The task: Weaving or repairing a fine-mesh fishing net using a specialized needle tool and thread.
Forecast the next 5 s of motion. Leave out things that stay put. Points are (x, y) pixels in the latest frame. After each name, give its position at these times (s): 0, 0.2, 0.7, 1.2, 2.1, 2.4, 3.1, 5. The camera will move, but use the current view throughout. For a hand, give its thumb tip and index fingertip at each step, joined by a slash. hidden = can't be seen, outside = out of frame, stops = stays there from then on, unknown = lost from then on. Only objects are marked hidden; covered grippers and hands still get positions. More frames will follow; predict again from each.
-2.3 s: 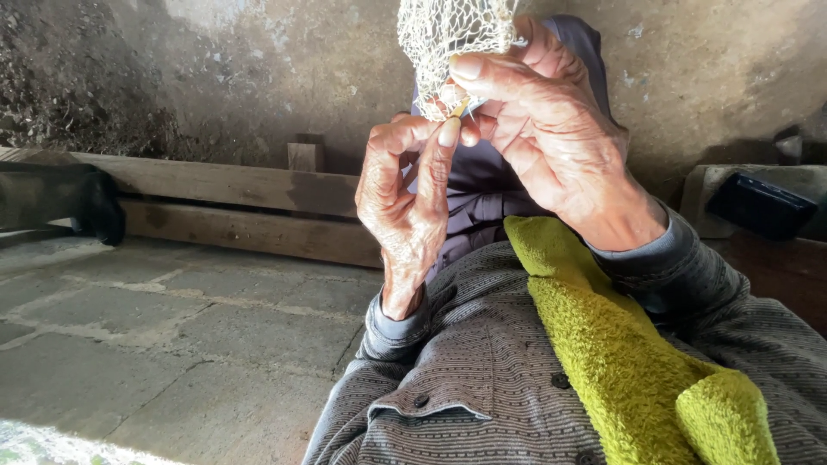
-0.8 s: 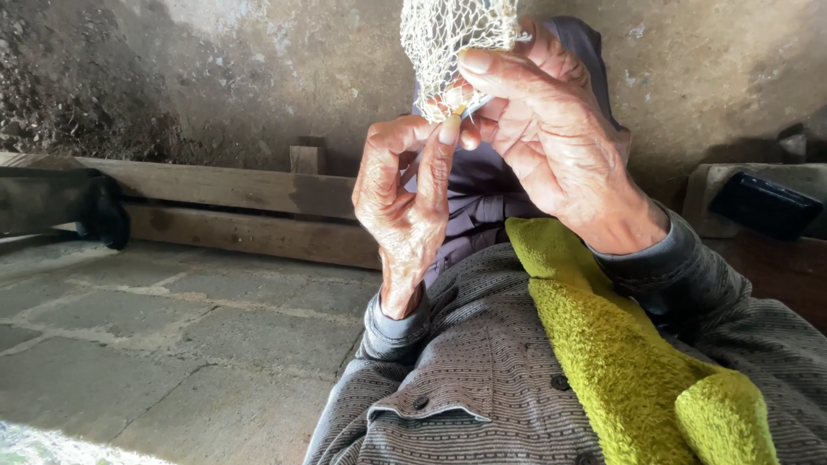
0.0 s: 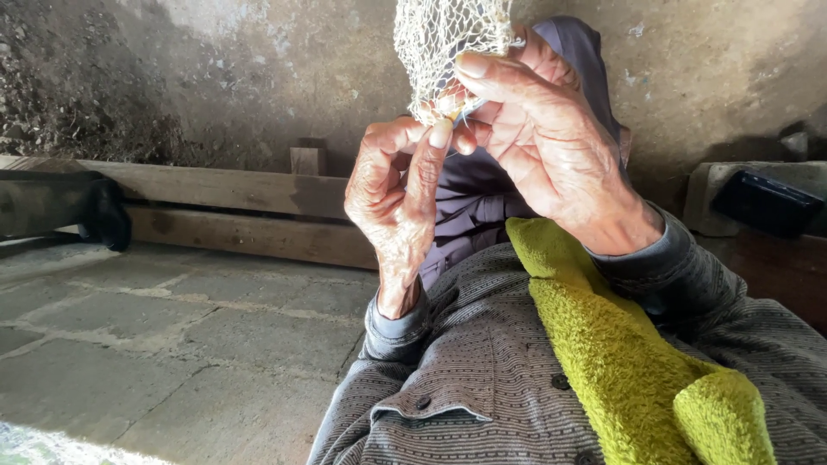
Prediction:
white fine-mesh fishing net: (447, 41) (451, 42) (451, 44) (438, 49) (432, 54) (429, 57) (428, 27) (469, 25)
orange-tipped netting needle with thread: (446, 118) (448, 118) (450, 120) (439, 126) (402, 150) (392, 161) (456, 111) hidden
left hand: (441, 135)/(434, 141) (442, 133)/(436, 141) (447, 134)/(428, 139) (440, 141)/(420, 141) (422, 136)/(408, 143) (421, 134)/(409, 146) (474, 117)/(445, 74) unknown
right hand: (463, 67)/(476, 62) (464, 64)/(479, 65) (461, 68)/(470, 73) (468, 69)/(473, 83) (471, 83)/(475, 85) (460, 89)/(469, 96) (476, 104)/(479, 117) (476, 86)/(487, 78)

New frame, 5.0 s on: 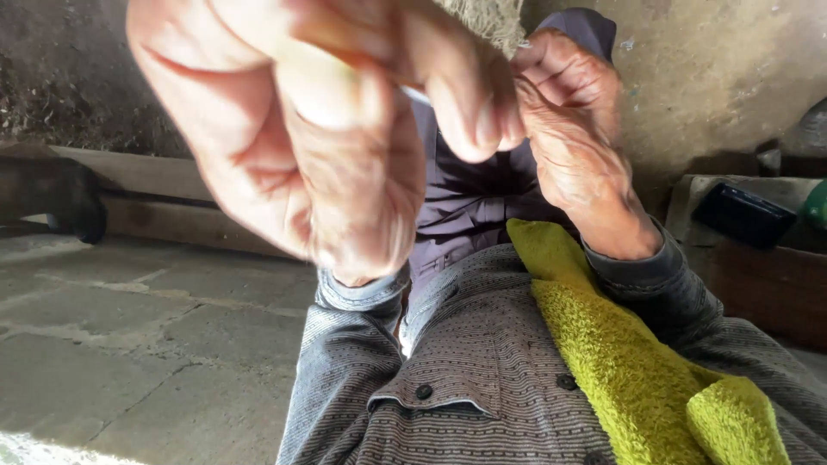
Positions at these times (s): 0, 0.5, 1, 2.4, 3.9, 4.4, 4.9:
white fine-mesh fishing net: (491, 21) (454, 48) (469, 52) (478, 39) (478, 38) (480, 39) (486, 35)
orange-tipped netting needle with thread: hidden (443, 196) (411, 209) (389, 220) (548, 239) (558, 211) (484, 131)
right hand: (494, 83)/(505, 76) (483, 80)/(509, 77) (497, 84)/(528, 66) (500, 59)/(544, 51) (520, 39)/(549, 34) (518, 49)/(549, 45) (524, 47)/(548, 42)

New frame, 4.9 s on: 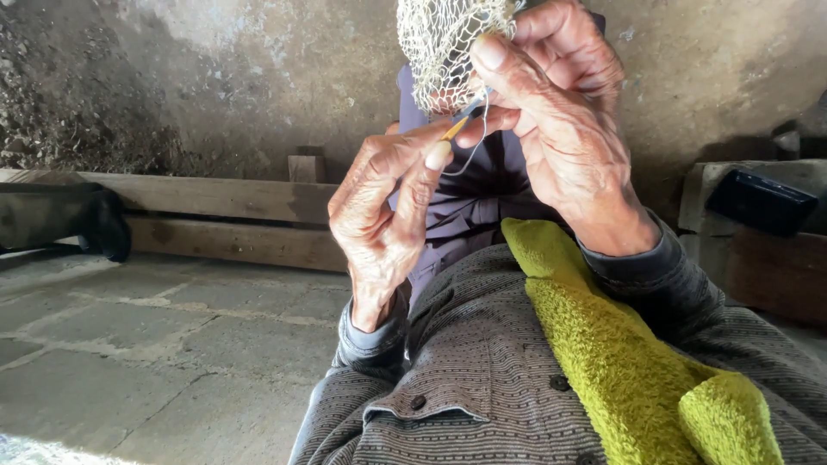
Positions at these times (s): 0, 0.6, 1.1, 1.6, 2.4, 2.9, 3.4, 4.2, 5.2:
orange-tipped netting needle with thread: (448, 134) (449, 116) (458, 111) (461, 108) (444, 134) (474, 107) (455, 108) (380, 199) (414, 188)
left hand: (444, 158)/(444, 133) (441, 140)/(440, 112) (438, 135)/(451, 109) (443, 132)/(446, 105) (457, 137)/(441, 113) (463, 125)/(461, 80) (467, 125)/(456, 90) (313, 266)/(302, 250) (469, 158)/(468, 151)
right hand: (485, 50)/(511, 43) (485, 50)/(502, 45) (485, 57)/(504, 51) (496, 49)/(514, 46) (483, 53)/(496, 58) (480, 52)/(498, 61) (485, 51)/(509, 54) (483, 56)/(516, 48) (494, 56)/(527, 45)

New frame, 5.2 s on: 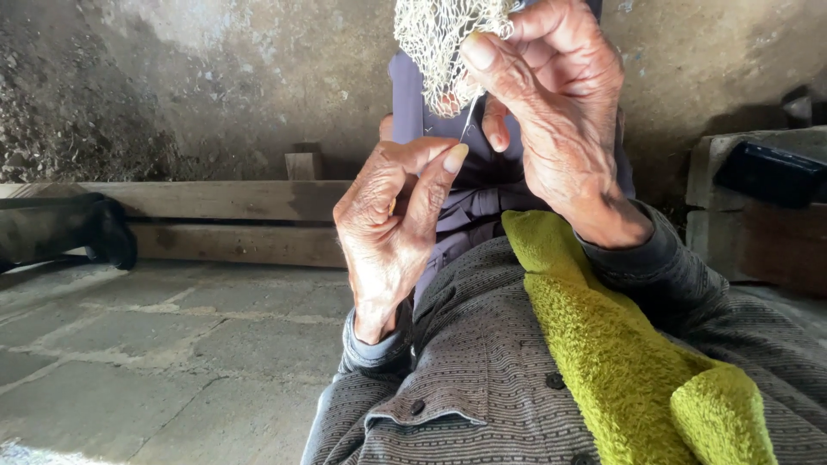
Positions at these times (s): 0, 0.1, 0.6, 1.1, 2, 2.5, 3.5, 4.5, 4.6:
white fine-mesh fishing net: (443, 41) (442, 41) (445, 46) (451, 62) (446, 23) (432, 29) (428, 21) (415, 26) (422, 27)
orange-tipped netting needle with thread: (401, 194) (400, 201) hidden hidden hidden hidden (322, 198) (590, 302) (575, 273)
left hand: (456, 159)/(454, 152) (454, 164)/(455, 161) (476, 209)/(469, 198) (492, 218)/(488, 211) (503, 201)/(508, 179) (438, 176)/(423, 174) (321, 211)/(336, 167) (582, 308)/(604, 279) (555, 283)/(576, 253)
right hand: (476, 50)/(510, 36) (476, 52)/(510, 37) (478, 55)/(514, 42) (483, 57)/(520, 48) (494, 39)/(514, 34) (488, 38)/(499, 32) (477, 72)/(487, 30) (457, 110)/(474, 46) (476, 90)/(485, 51)

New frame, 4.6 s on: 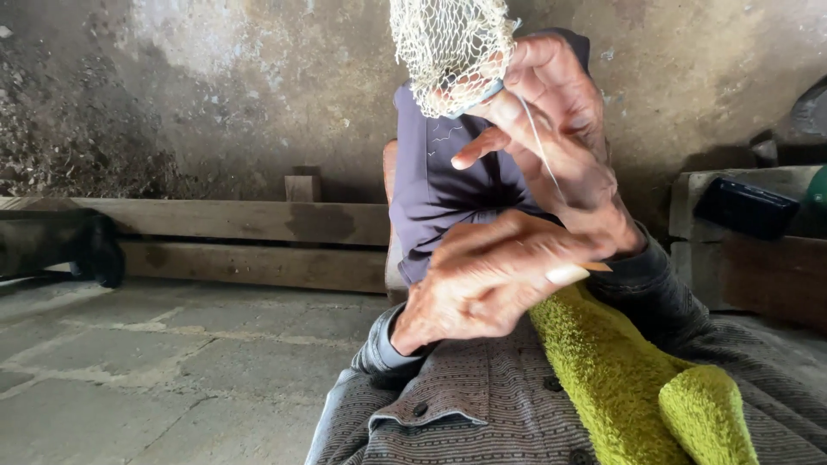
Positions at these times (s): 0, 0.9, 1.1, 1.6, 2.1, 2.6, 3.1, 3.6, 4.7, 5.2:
white fine-mesh fishing net: (451, 48) (447, 43) (448, 41) (455, 44) (458, 44) (451, 47) (456, 47) (442, 43) (426, 61) (444, 53)
orange-tipped netting needle with thread: (588, 266) (444, 125) (450, 118) (457, 121) (459, 124) (468, 119) (466, 121) (409, 125) (498, 168) (366, 158)
left hand: (569, 277)/(589, 247) (441, 139)/(444, 125) (446, 136)/(448, 118) (452, 140)/(452, 123) (453, 140)/(457, 120) (444, 134)/(458, 118) (446, 126)/(464, 117) (466, 124)/(464, 119) (463, 134)/(463, 141) (286, 212)/(281, 198)
right hand: (496, 103)/(504, 70) (532, 69)/(511, 79) (539, 70)/(514, 77) (535, 90)/(514, 104) (533, 97)/(510, 109) (526, 97)/(505, 111) (529, 91)/(508, 107) (499, 98)/(485, 102) (479, 111)/(464, 114) (491, 115)/(482, 103)

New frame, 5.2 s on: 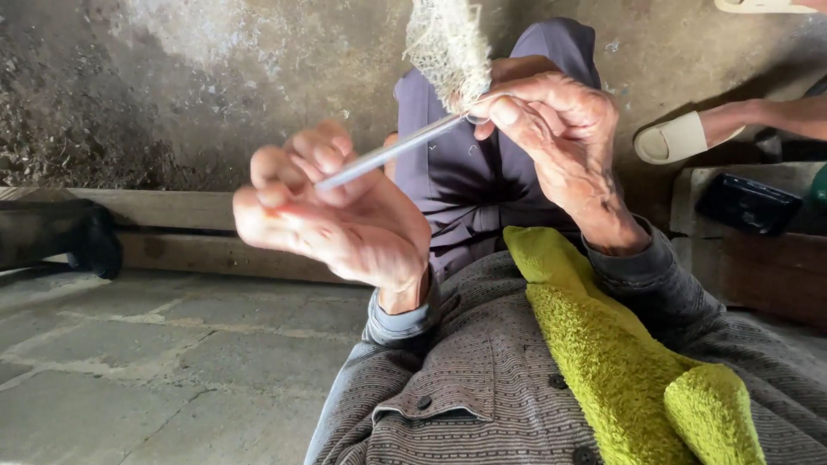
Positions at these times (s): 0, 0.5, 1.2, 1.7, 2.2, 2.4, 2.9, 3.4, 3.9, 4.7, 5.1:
white fine-mesh fishing net: (448, 49) (471, 48) (476, 55) (482, 60) (477, 63) (485, 54) (480, 51) (477, 59) (451, 50) (439, 39) (440, 37)
orange-tipped netting needle with thread: (368, 160) (447, 163) (442, 170) (453, 197) (436, 204) (432, 188) (431, 178) (430, 170) (430, 163) (406, 139) (410, 131)
left hand: (286, 216)/(281, 201) (419, 110)/(438, 111) (507, 147)/(499, 138) (507, 166)/(502, 160) (477, 158)/(500, 165) (503, 155)/(504, 148) (505, 158)/(512, 142) (502, 181)/(513, 172) (433, 97)/(456, 115) (436, 93)/(402, 124) (422, 79)/(416, 115)
right hand: (496, 113)/(488, 101) (503, 118)/(498, 103) (526, 93)/(528, 61) (522, 91)/(539, 67) (518, 104)/(526, 85) (511, 106)/(541, 75) (501, 89)/(533, 68) (487, 100)/(529, 80) (491, 99)/(487, 84) (512, 41)/(513, 42) (506, 58)/(518, 48)

